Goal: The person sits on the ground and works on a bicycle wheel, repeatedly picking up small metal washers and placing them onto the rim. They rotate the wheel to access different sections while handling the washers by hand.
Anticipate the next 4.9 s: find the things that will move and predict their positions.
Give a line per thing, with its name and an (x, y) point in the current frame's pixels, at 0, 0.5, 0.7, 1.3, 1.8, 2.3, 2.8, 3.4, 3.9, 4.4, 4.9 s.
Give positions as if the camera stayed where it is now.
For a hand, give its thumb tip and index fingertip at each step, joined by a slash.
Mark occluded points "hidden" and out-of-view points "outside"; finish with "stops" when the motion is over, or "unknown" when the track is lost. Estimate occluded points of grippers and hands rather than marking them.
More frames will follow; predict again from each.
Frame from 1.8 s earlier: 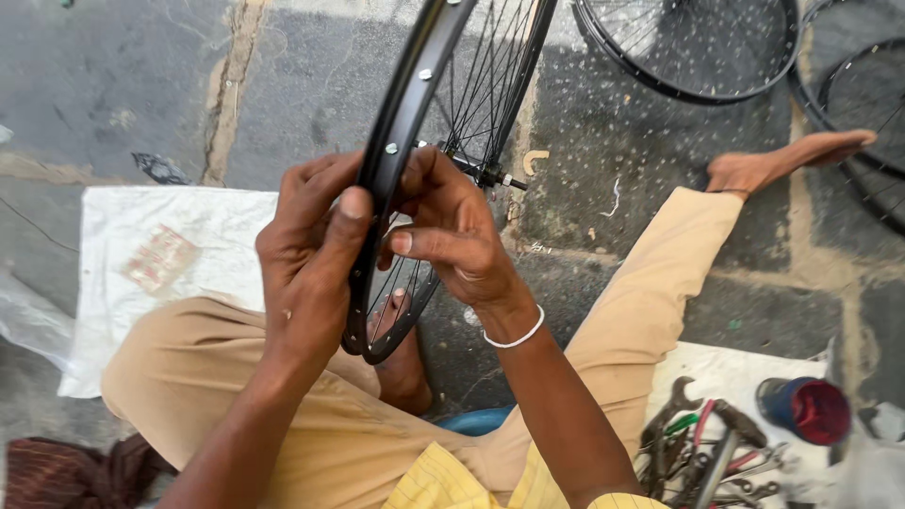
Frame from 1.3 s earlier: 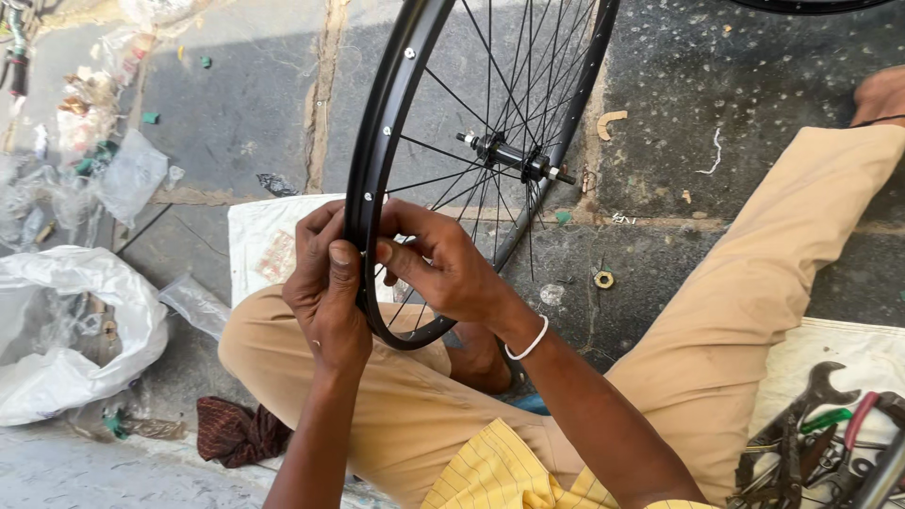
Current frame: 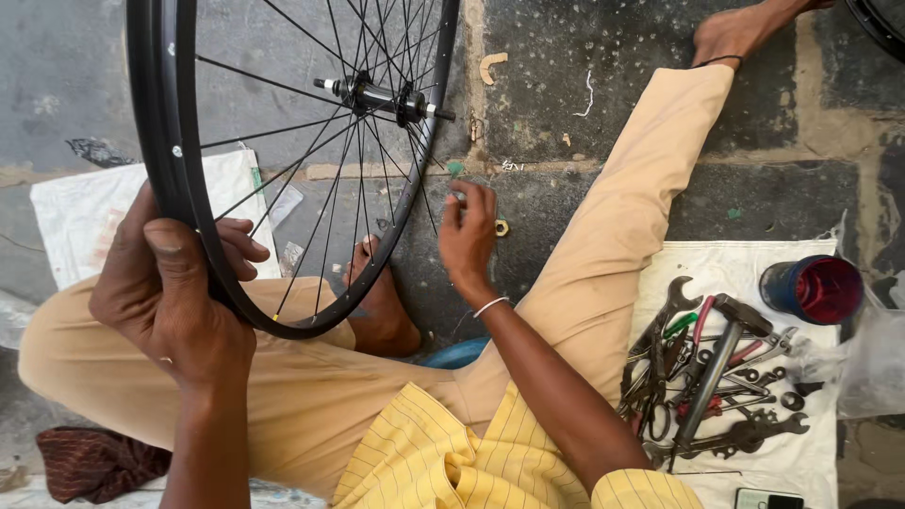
black spoked bicycle wheel: (346, 96) (348, 104) (349, 109) (389, 115) (396, 113) (383, 113) (382, 121) (379, 120) (382, 121) (374, 118) (311, 89)
round brass spoke key: (501, 228) (497, 223) (500, 229) (241, 204) (302, 238) (297, 230) (291, 237) (283, 240) (282, 247) (284, 240) (480, 228)
left hand: (165, 226)/(180, 175) (224, 242)/(229, 205) (237, 243)/(242, 204) (266, 258)/(262, 218) (229, 262)/(238, 252) (216, 259)/(232, 242) (218, 265)/(236, 253) (217, 264)/(233, 253) (219, 262)/(231, 248) (219, 248)/(225, 246) (185, 151)/(262, 223)
right hand: (453, 198)/(455, 187) (500, 247)/(512, 227) (502, 248)/(517, 237) (320, 263)/(323, 205) (311, 273)/(298, 248) (285, 262)/(281, 222) (289, 275)/(257, 225) (294, 256)/(270, 214) (293, 273)/(250, 221) (275, 267)/(264, 223) (466, 230)/(485, 225)

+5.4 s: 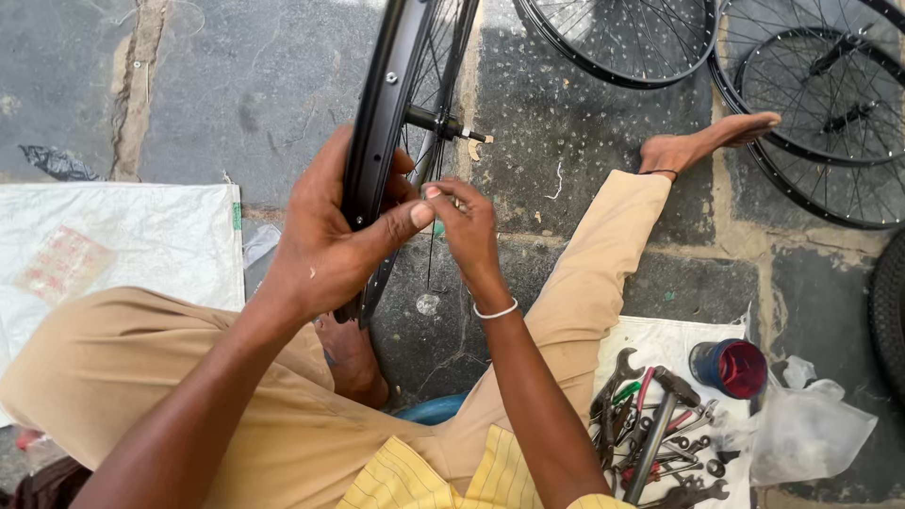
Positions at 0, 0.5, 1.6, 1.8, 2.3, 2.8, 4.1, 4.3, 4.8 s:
black spoked bicycle wheel: (413, 124) (407, 123) (412, 123) (414, 122) (419, 127) (374, 136) (349, 148) (338, 152) (338, 153)
left hand: (434, 210)/(401, 156) (437, 233)/(393, 162) (426, 223)/(388, 167) (424, 221)/(389, 167) (429, 239)/(406, 147) (437, 225)/(388, 157) (445, 252)/(403, 205) (447, 259)/(413, 218) (445, 246)/(413, 197)
right hand: (439, 185)/(432, 183) (406, 161)/(410, 169) (405, 153)/(403, 174) (416, 176)/(415, 171) (436, 169)/(420, 150) (521, 223)/(526, 219) (395, 213)/(365, 148) (399, 212)/(371, 151) (419, 208)/(425, 189)

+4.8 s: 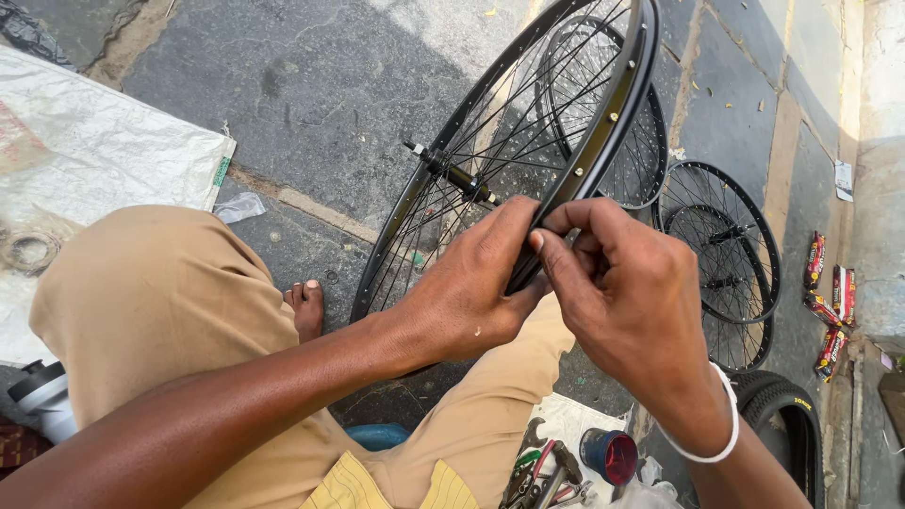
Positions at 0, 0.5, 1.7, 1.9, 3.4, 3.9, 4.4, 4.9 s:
black spoked bicycle wheel: (484, 170) (541, 173) (537, 191) (539, 191) (561, 171) (545, 161) (513, 151) (509, 168)
left hand: (544, 286)/(538, 237) (550, 289)/(556, 224) (450, 303)/(432, 254) (452, 303)/(432, 253) (578, 287)/(557, 231) (590, 297)/(543, 254) (580, 269)/(542, 230) (579, 302)/(535, 264)
right hand: (549, 249)/(560, 236) (562, 254)/(580, 251) (434, 253)/(412, 237) (441, 253)/(419, 231) (455, 293)/(466, 283) (458, 279)/(468, 272) (473, 280)/(481, 275) (479, 278)/(486, 276)

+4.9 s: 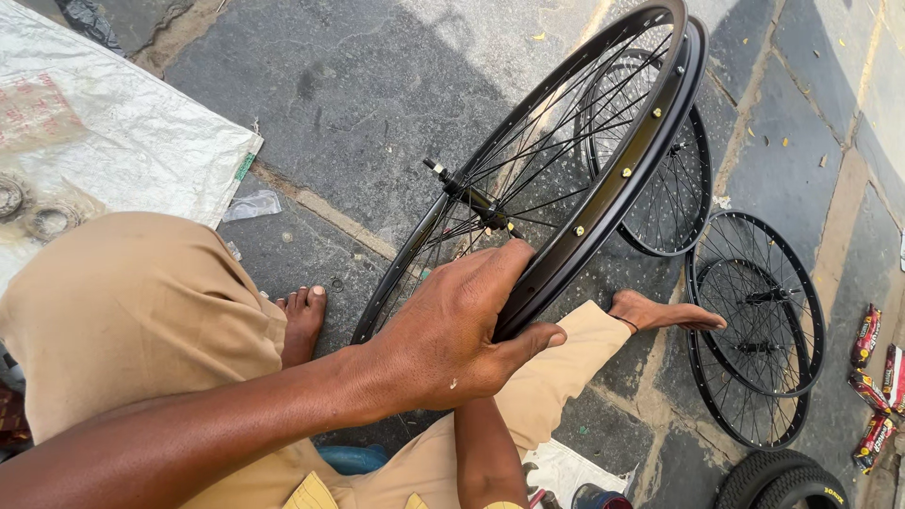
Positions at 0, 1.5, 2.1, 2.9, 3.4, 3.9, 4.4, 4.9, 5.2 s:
black spoked bicycle wheel: (509, 195) (500, 206) (547, 215) (550, 222) (555, 227) (553, 228) (561, 237) (560, 240) (565, 203)
left hand: (562, 342)/(523, 296) (559, 347)/(536, 300) (493, 259)/(505, 205) (473, 209)/(479, 163) (478, 213)/(486, 166) (471, 207)/(481, 160) (469, 217)/(476, 172) (488, 214)/(487, 150) (483, 288)/(469, 234)
right hand: (476, 294)/(483, 293) (560, 303)/(569, 288) (476, 290)/(474, 244) (419, 242)/(426, 205) (450, 211)/(429, 184) (457, 220)/(432, 196) (472, 271)/(467, 217) (457, 233)/(447, 203) (471, 219)/(477, 213)

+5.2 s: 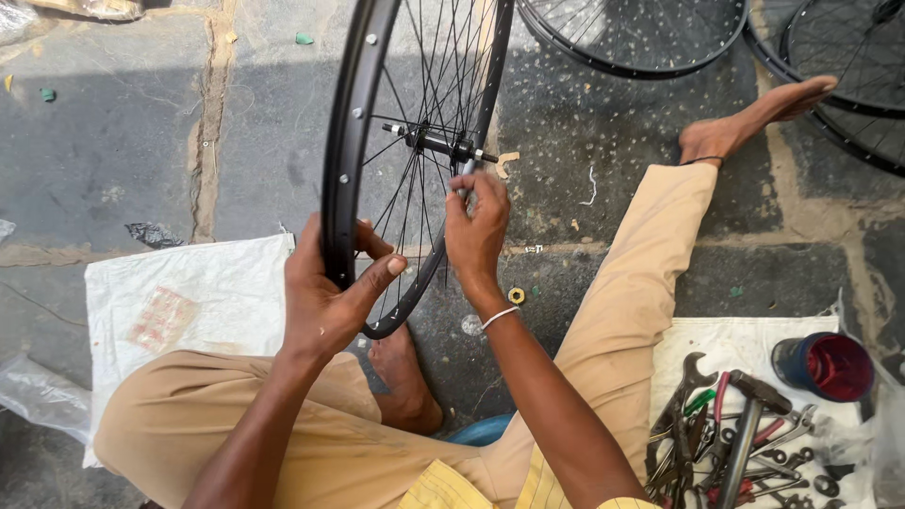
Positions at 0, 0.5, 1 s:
black spoked bicycle wheel: (427, 141) (426, 152) (411, 149)
left hand: (406, 256)/(371, 225) (433, 273)/(402, 221) (429, 265)/(401, 228)

